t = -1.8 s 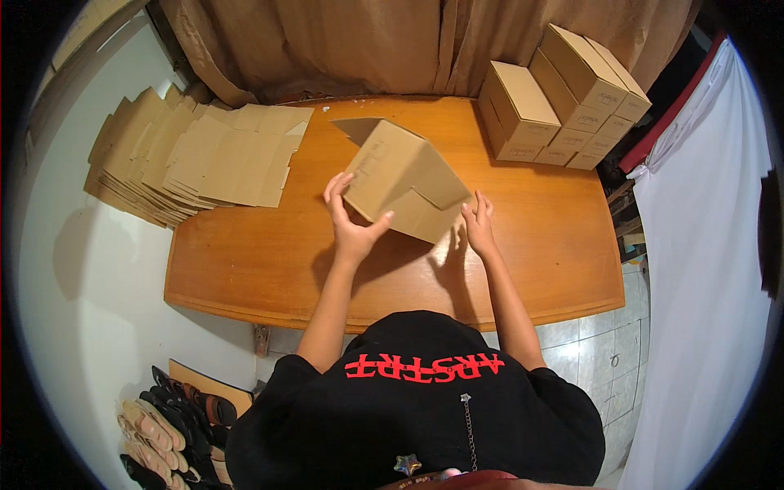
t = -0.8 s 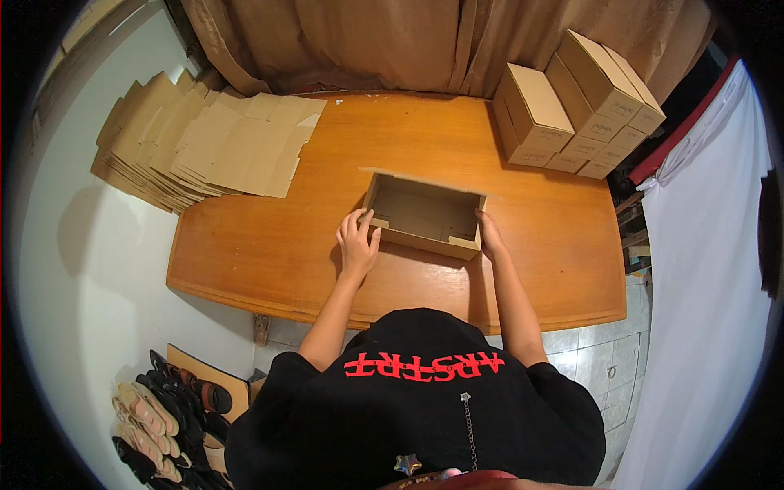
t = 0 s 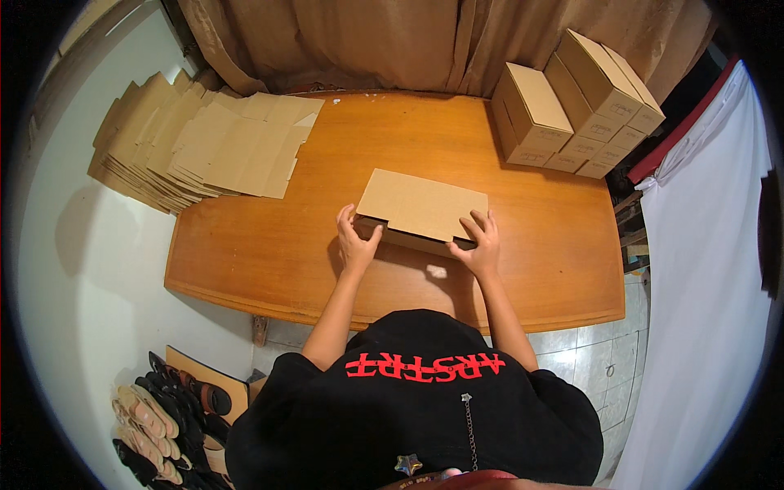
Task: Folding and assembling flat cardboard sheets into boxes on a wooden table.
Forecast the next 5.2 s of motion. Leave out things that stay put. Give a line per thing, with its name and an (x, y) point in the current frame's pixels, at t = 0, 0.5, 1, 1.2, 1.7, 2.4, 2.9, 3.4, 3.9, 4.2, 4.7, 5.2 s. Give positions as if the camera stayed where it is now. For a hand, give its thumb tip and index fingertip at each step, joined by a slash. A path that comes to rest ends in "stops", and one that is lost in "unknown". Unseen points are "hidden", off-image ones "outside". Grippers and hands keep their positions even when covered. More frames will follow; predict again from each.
brown cardboard box: (423, 211) (427, 208) (427, 205) (427, 204) (430, 211) (442, 183) (524, 87) (547, 88) stops
left hand: (379, 227)/(355, 207) (396, 229)/(380, 212) (395, 226)/(385, 214) (397, 226)/(386, 215) (417, 228)/(374, 216) (463, 224)/(426, 209) (531, 151)/(497, 111) (546, 140)/(533, 95) (533, 130)/(526, 92) (504, 173)/(500, 140) (414, 227)/(406, 213) (318, 237)/(302, 221)
right hand: (453, 243)/(464, 223) (453, 239)/(463, 223) (454, 237)/(463, 223) (456, 237)/(464, 222) (456, 271)/(469, 232) (464, 244)/(486, 203) (527, 146)/(556, 126) (557, 130)/(579, 109) (556, 135)/(578, 110) (526, 168)/(546, 143) (415, 230)/(421, 205) (342, 247)/(341, 217)

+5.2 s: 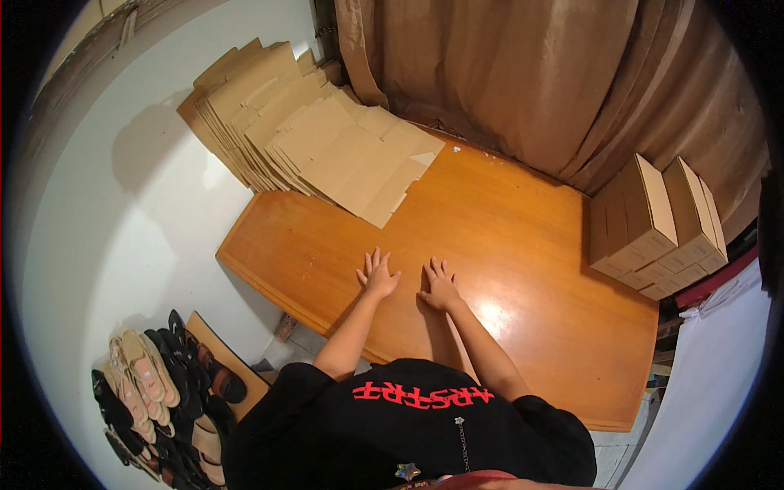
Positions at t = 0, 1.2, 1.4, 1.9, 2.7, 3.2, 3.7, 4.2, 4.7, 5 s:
brown cardboard box blank: (368, 163) (379, 172) (406, 186) (484, 251) (526, 270) (519, 282) (508, 297) (506, 298) stops
left hand: (399, 277)/(388, 255) (366, 211)/(357, 206) (379, 217)/(369, 212) (429, 235)/(428, 227) (502, 267)/(482, 234) (447, 245)/(447, 238) (432, 267)/(428, 249) (467, 283)/(465, 255) (458, 301)/(449, 253) (458, 293)/(443, 257)
right hand: (419, 295)/(428, 266) (412, 283)/(418, 260) (449, 290)/(457, 274) (521, 294)/(528, 273) (569, 279)/(570, 276) (571, 278)/(579, 269) (560, 284)/(579, 275) (577, 291)/(588, 284) (538, 335)/(552, 333) (539, 340)/(554, 327)

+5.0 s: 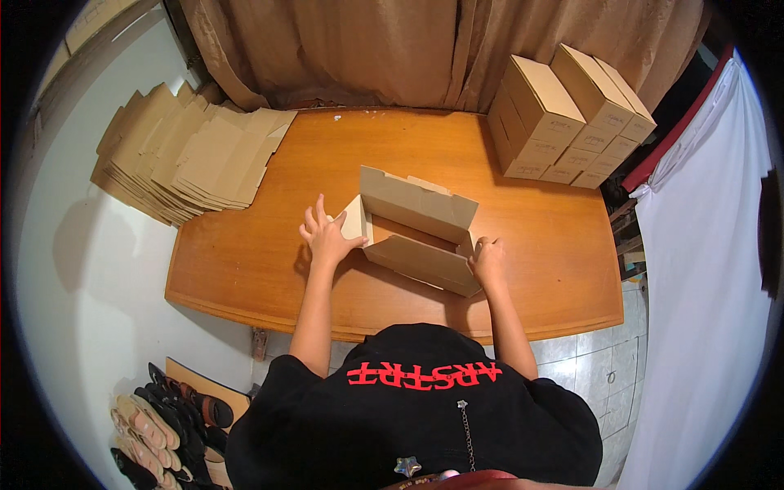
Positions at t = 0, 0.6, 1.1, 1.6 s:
brown cardboard box blank: (415, 235) (424, 237) (422, 239) (423, 249)
left hand: (367, 243)/(343, 215) (381, 261)/(362, 222) (386, 266)/(373, 212) (397, 287)/(379, 222)
right hand: (472, 262)/(483, 244) (483, 246)/(491, 210) (476, 257)/(477, 228) (503, 242)/(514, 240)

